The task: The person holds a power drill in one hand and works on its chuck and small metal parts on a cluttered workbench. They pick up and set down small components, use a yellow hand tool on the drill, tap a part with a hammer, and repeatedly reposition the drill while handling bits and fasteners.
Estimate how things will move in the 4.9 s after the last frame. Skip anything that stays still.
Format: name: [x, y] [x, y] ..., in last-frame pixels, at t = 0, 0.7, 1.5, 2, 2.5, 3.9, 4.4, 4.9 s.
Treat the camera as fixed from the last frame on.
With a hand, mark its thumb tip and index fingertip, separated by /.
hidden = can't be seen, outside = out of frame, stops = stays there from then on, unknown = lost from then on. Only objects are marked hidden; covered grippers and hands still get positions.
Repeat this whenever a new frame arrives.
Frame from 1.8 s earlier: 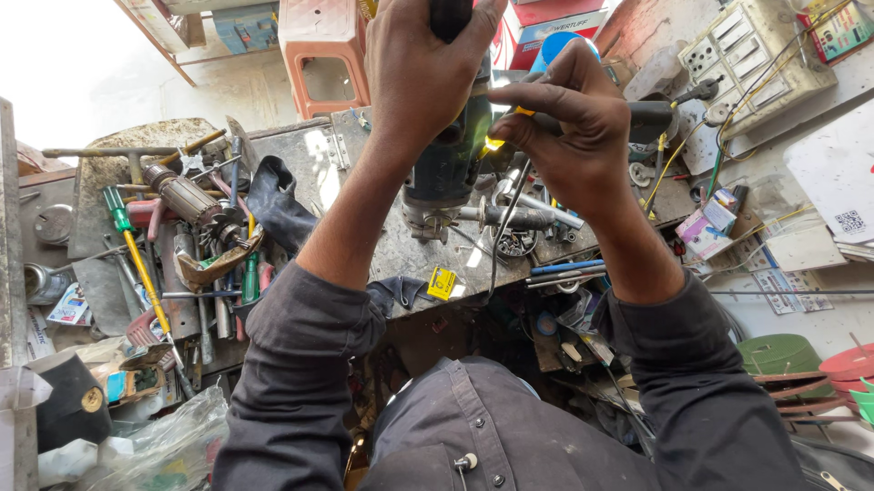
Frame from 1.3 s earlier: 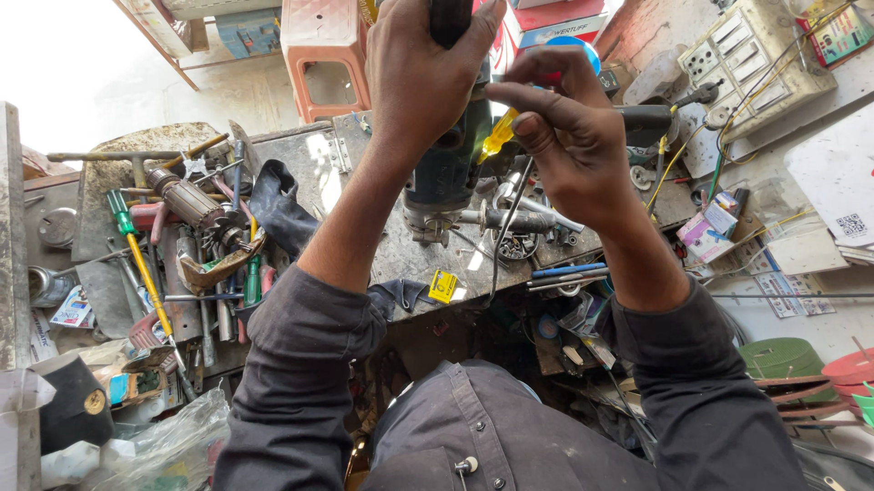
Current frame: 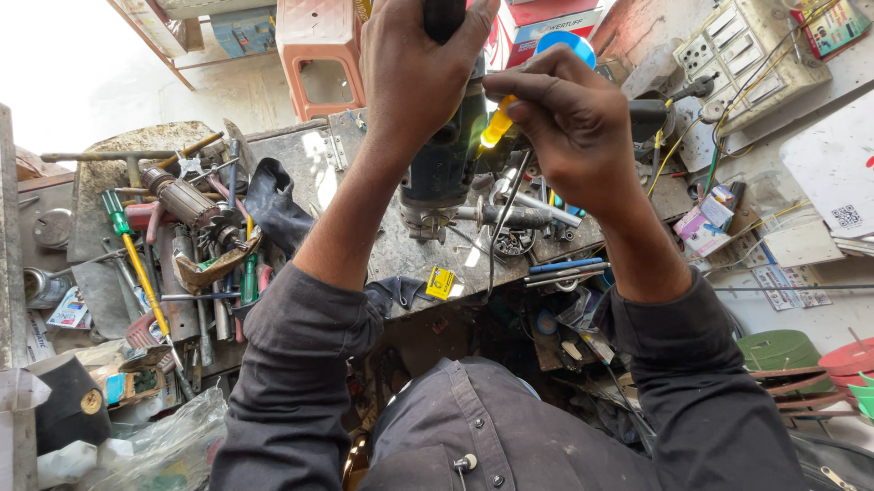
small yellow screwdriver: [497, 125] [498, 130] [501, 129] [558, 191] [409, 267] stops
steel claw hammer: hidden hidden hidden hidden hidden [590, 186] [547, 170] [542, 163]
right hand: [492, 119]/[490, 80] [510, 121]/[492, 89] [485, 124]/[486, 90] [553, 201]/[589, 184] [412, 283]/[416, 271] [589, 201]/[591, 196] [545, 203]/[555, 170] [545, 187]/[542, 148]

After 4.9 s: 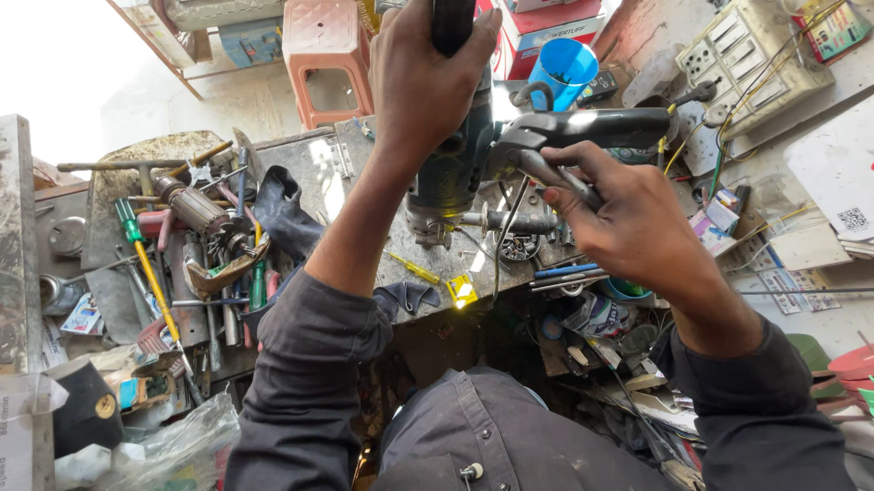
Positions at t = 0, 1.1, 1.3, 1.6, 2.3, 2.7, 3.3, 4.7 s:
large dark teal power drill: [457, 143] [463, 148] [465, 147] [465, 147] [442, 143] [422, 139] [386, 153] [386, 172]
steel claw hammer: [546, 169] [557, 169] [533, 186] [527, 187] [721, 241] [684, 232] [582, 204] [584, 196]
left hand: [496, 17]/[455, 27] [503, 19]/[463, 26] [503, 20]/[463, 27] [502, 19]/[460, 31] [454, 30]/[433, 44] [431, 50]/[436, 47] [373, 56]/[378, 38] [378, 62]/[372, 75]
right hand: [550, 192]/[547, 154] [552, 192]/[556, 158] [541, 200]/[543, 173] [536, 204]/[539, 178] [719, 254]/[730, 227] [677, 246]/[687, 224] [577, 214]/[582, 193] [516, 244]/[522, 238]

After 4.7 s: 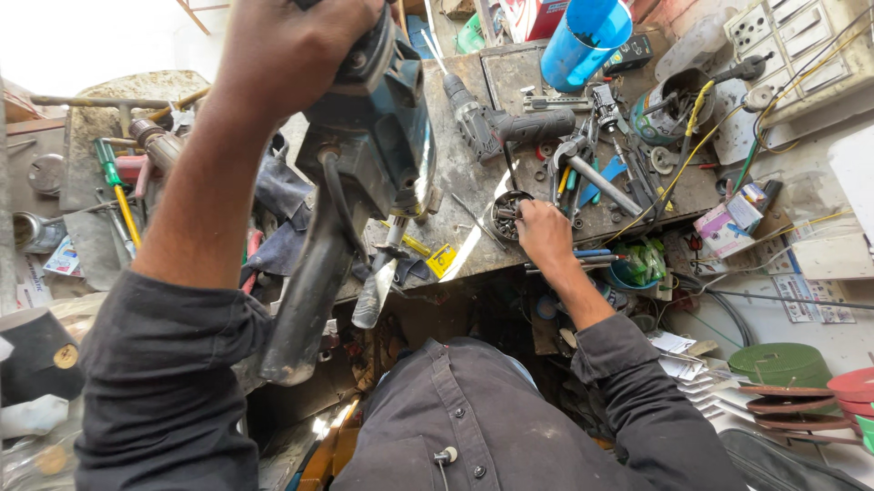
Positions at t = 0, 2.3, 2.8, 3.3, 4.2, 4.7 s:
large dark teal power drill: [366, 136] hidden hidden [384, 136] [380, 149] [389, 143]
right hand: [517, 221]/[524, 214] [452, 176]/[436, 159] [611, 182]/[616, 168] [516, 218]/[521, 211] [517, 219]/[521, 212] [495, 164]/[509, 126]

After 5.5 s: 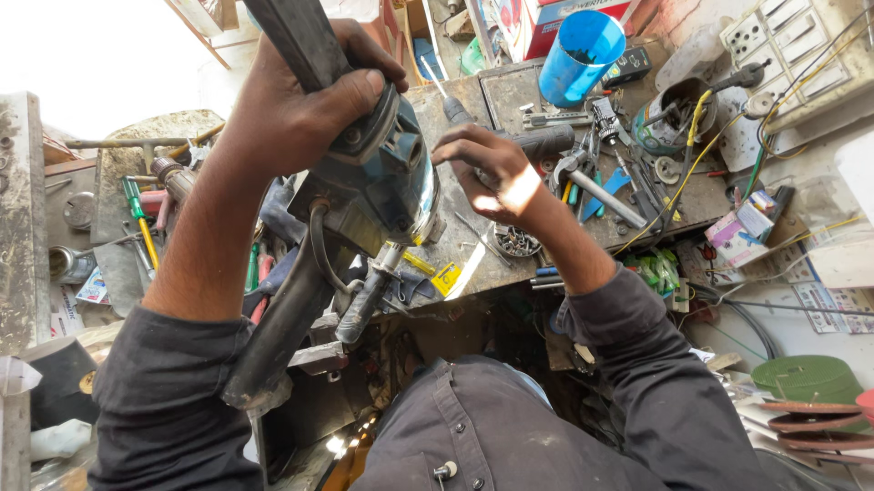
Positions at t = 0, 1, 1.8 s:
large dark teal power drill: [369, 170] [398, 148] [394, 168]
left hand: [375, 83]/[387, 78] [402, 25]/[384, 31] [393, 88]/[393, 81]
right hand: [459, 164]/[437, 156] [510, 315]/[500, 221] [593, 115]/[568, 79]

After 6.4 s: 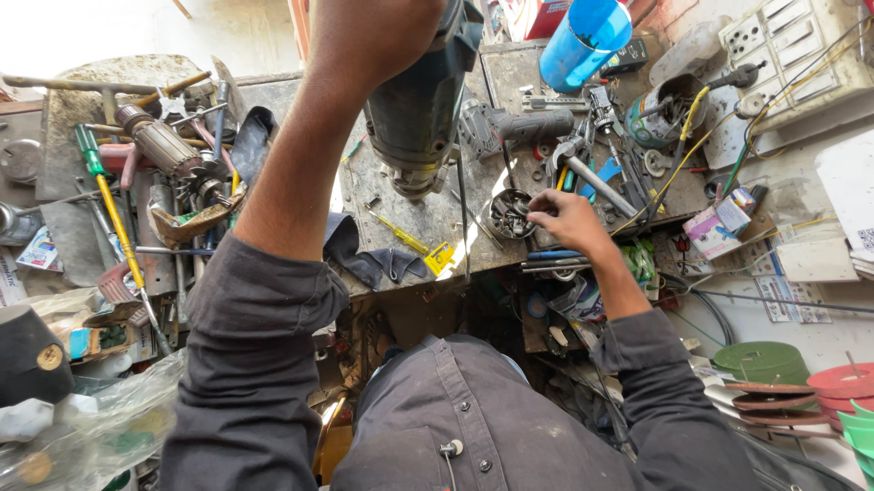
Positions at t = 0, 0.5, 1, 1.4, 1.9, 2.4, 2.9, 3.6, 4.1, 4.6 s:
right hand: [531, 217]/[532, 207] [506, 165]/[494, 152] [487, 158]/[462, 138] [460, 142]/[470, 124] [480, 149]/[463, 125] [481, 147]/[461, 124] [479, 149]/[461, 119] [398, 238]/[402, 223] [391, 237]/[403, 213] [578, 183]/[592, 161]

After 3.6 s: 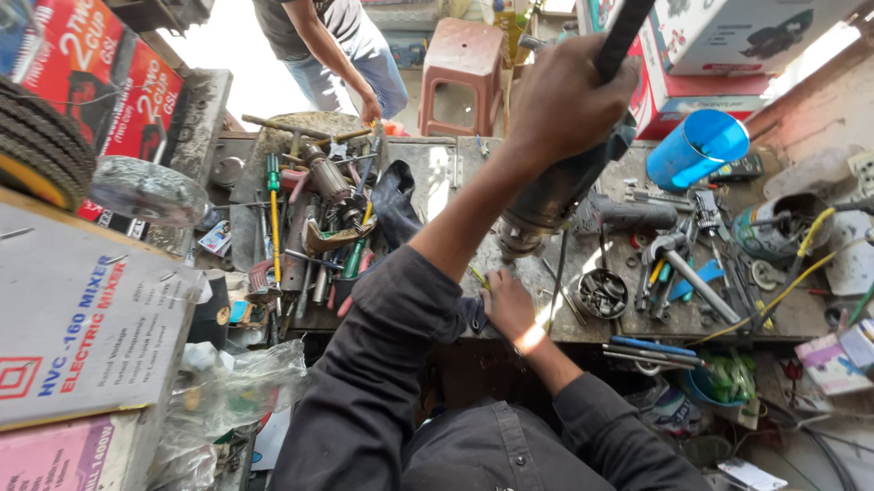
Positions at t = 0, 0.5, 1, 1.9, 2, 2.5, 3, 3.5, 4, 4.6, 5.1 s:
large dark teal power drill: [560, 177] [554, 175] [565, 168] [569, 179] [572, 173] [557, 179] [560, 178] [560, 173] [559, 171] [552, 156] [547, 154]
steel claw hammer: [692, 277] [692, 277] [693, 263] [653, 223] [640, 220] [656, 212] [658, 206] [669, 208] [672, 199] [806, 272] [740, 271]
left hand: [634, 64]/[610, 82] [616, 61]/[586, 78] [628, 56]/[591, 88] [648, 54]/[624, 77] [646, 52]/[627, 76] [641, 51]/[616, 74] [638, 51]/[615, 74] [633, 55]/[610, 74] [633, 51]/[611, 69] [579, 61]/[556, 66] [554, 66]/[554, 73]
right hand: [481, 293]/[488, 280] [478, 290]/[493, 270] [674, 279]/[692, 260] [686, 255]/[692, 211] [683, 253]/[686, 208] [681, 254]/[683, 211] [653, 238]/[660, 197] [644, 251]/[646, 214] [635, 246]/[634, 214] [755, 289]/[789, 272] [698, 288]/[715, 280]

